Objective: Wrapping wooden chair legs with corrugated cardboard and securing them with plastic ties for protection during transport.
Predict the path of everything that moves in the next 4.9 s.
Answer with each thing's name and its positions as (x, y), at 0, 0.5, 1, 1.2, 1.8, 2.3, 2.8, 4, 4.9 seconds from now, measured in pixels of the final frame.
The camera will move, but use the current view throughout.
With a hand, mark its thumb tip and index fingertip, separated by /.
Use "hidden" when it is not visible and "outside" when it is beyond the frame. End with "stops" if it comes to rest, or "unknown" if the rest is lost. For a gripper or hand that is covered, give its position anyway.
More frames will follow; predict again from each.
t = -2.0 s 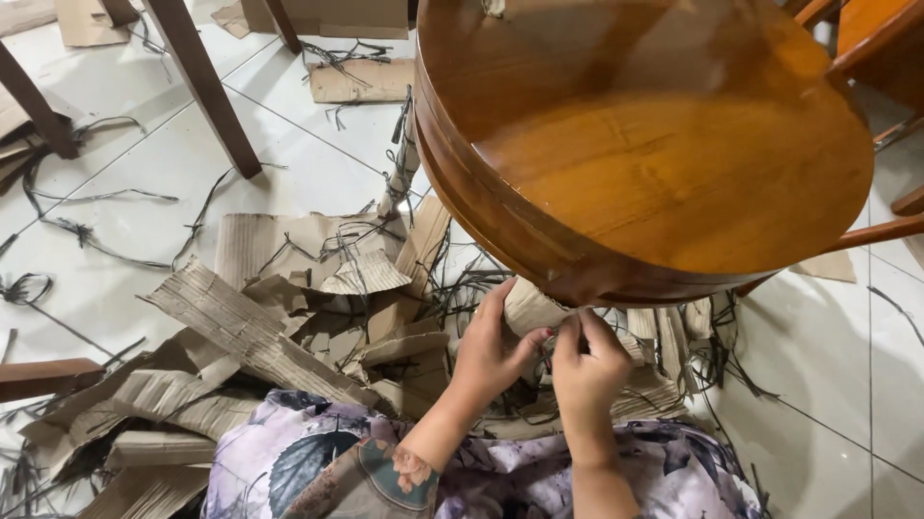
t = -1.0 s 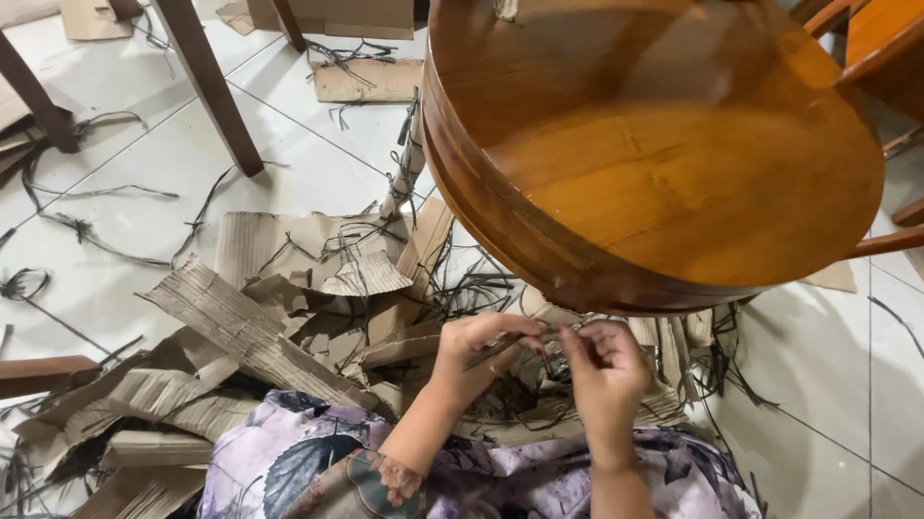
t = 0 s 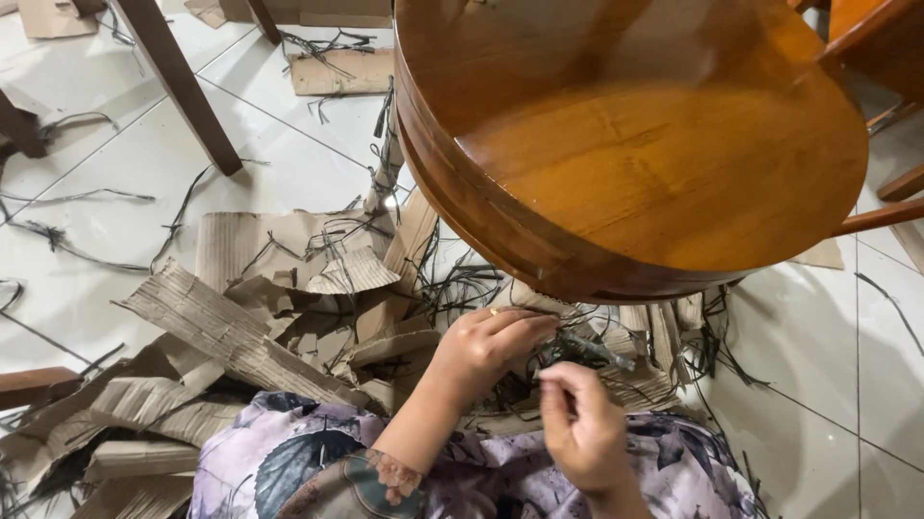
black plastic tie strip: (572, 347) (560, 347) (546, 333) (541, 338) (542, 337) (543, 344) (541, 347) (539, 337) (547, 351)
left hand: (544, 333)/(550, 321) (530, 337)/(549, 327) (525, 334)/(526, 326) (524, 347)/(528, 337) (496, 353)/(522, 342) (522, 333)/(520, 335) (522, 337)/(518, 340) (533, 352)/(541, 349) (545, 339)/(552, 336)
right hand: (550, 386)/(549, 367) (555, 357)/(578, 323) (556, 347)/(560, 338) (535, 338)/(546, 332) (551, 351)/(545, 356) (584, 378)/(578, 384) (572, 334)/(568, 345) (550, 328)/(556, 328) (546, 383)/(551, 369)

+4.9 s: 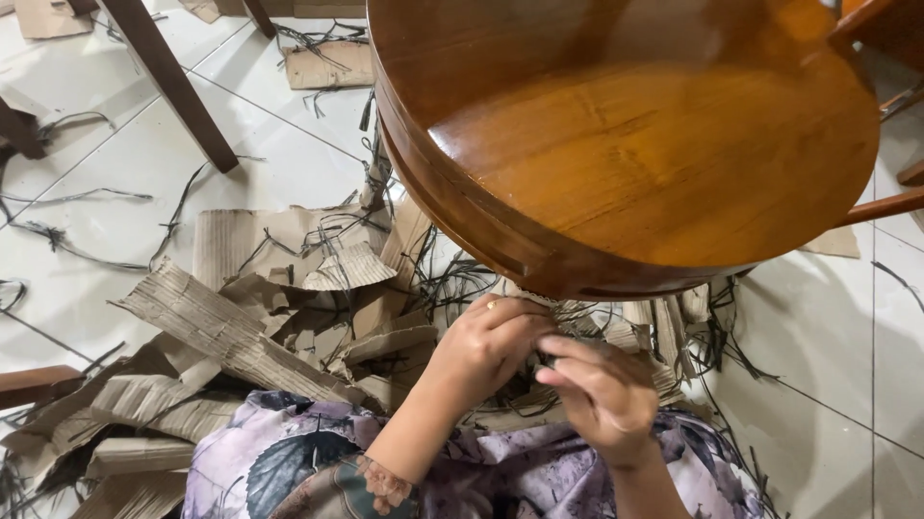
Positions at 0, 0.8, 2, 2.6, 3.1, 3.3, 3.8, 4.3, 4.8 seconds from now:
black plastic tie strip: (549, 343) (539, 329) (557, 338) (555, 328) (555, 315) (549, 311) (534, 308) stops
black plastic tie strip: hidden hidden hidden hidden hidden hidden (495, 406) (481, 381) (543, 394)
left hand: (543, 332)/(550, 328) (514, 328)/(529, 317) (528, 340)/(516, 288) (541, 334)/(502, 284) (534, 326)/(516, 301) (517, 319)/(505, 300) (414, 383)/(412, 376) (436, 385)/(431, 380) (521, 416)/(519, 396)
right hand: (544, 376)/(550, 362) (553, 336)/(559, 326) (548, 339)/(553, 322) (556, 343)/(556, 325) (567, 323)/(573, 321) (573, 322)/(583, 311) (517, 410)/(518, 391) (499, 390)/(505, 389) (564, 403)/(559, 403)

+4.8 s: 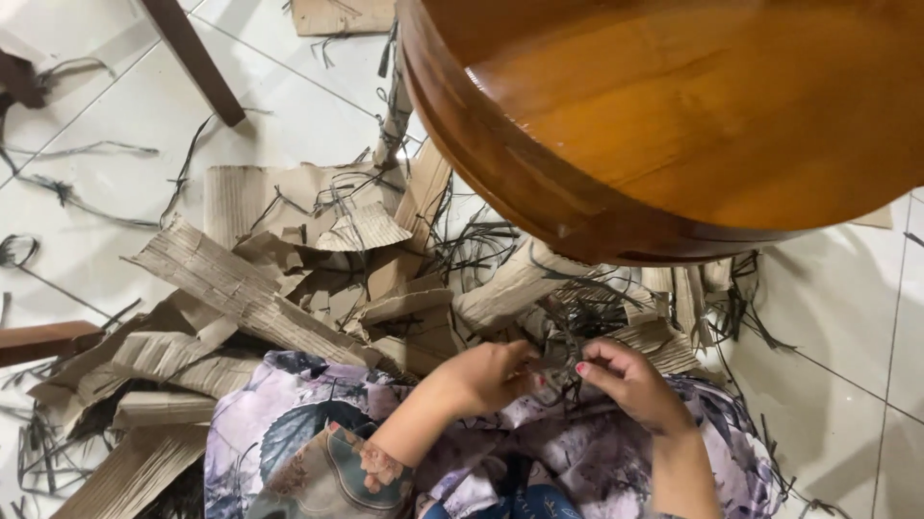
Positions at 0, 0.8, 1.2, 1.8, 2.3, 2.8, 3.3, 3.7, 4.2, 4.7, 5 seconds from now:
black plastic tie strip: (560, 360) (594, 339) (585, 333) (577, 334) (574, 297) (556, 286) (537, 291) (543, 317) (540, 314) stops
left hand: (538, 382)/(536, 362) (574, 335)/(555, 358) (563, 327)/(566, 322) (541, 320)/(538, 305) (504, 304)/(504, 290) (506, 254)/(515, 269) (506, 293)/(508, 291) (539, 307)/(550, 299) (515, 302)/(542, 299) (524, 292)/(529, 282) (540, 321)/(539, 315)
right hand: (580, 370)/(575, 370) (610, 358)/(608, 342) (629, 330)/(626, 326) (608, 345)/(606, 339) (652, 326)/(650, 329) (582, 282)/(580, 291) (570, 290)/(566, 290) (544, 331)/(547, 324) (552, 316)/(557, 309) (548, 309)/(538, 306) (544, 313)/(542, 312)

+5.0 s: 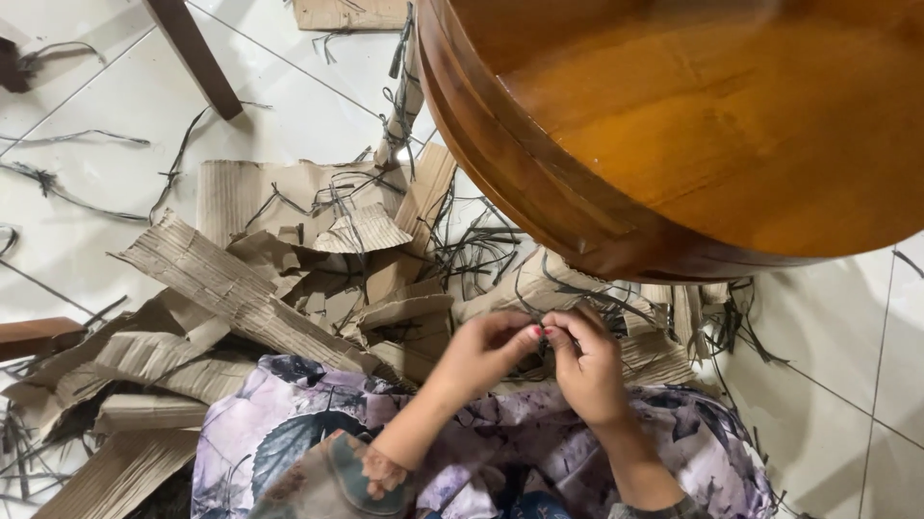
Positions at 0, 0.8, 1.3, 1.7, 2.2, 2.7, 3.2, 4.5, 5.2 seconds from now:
black plastic tie strip: (539, 321) (558, 313) (558, 322) (554, 327) (557, 314) (551, 314) (551, 311) (550, 306) (542, 302)
left hand: (544, 333)/(541, 326) (548, 331)/(545, 328) (546, 321)/(552, 317) (538, 322)/(554, 317) (538, 313)/(541, 321) (532, 308)/(540, 316) (536, 309)/(547, 315) (548, 318)/(533, 283) (540, 316)/(531, 282)
right hand: (547, 324)/(545, 323) (571, 298)/(573, 296) (559, 330)/(565, 327) (554, 336)/(565, 331) (560, 326)/(560, 326) (562, 312)/(561, 314) (560, 317)/(567, 303) (557, 328)/(559, 334) (551, 329)/(549, 316)

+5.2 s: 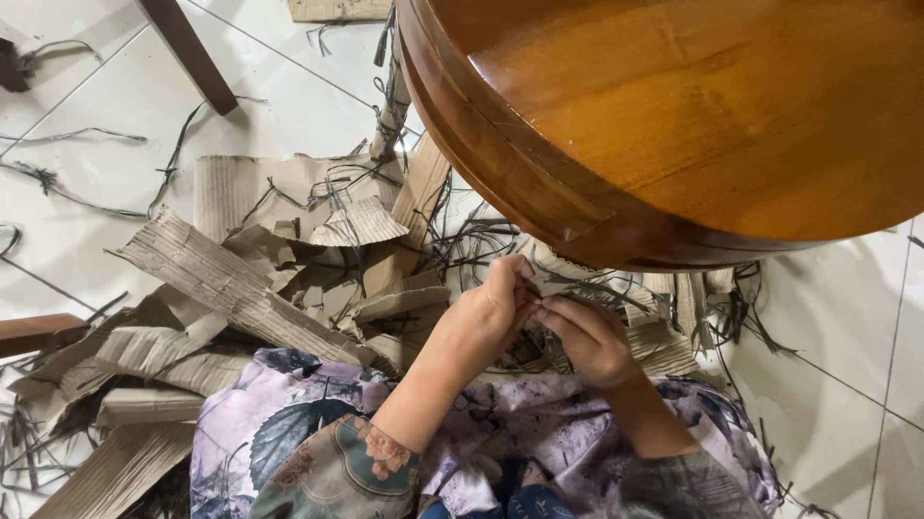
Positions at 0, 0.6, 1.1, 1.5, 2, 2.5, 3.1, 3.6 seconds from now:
left hand: (534, 311)/(524, 277) (530, 315)/(516, 282) (529, 309)/(512, 294) (538, 309)/(536, 301) (529, 314)/(531, 307) (518, 311)/(527, 311) (485, 392)/(483, 365) (516, 484)/(566, 436)
right hand: (545, 324)/(542, 311) (550, 307)/(544, 300) (543, 304)/(538, 299) (540, 307)/(542, 305) (533, 318)/(537, 312) (553, 301)/(577, 318) (552, 330)/(546, 322) (537, 325)/(545, 336)

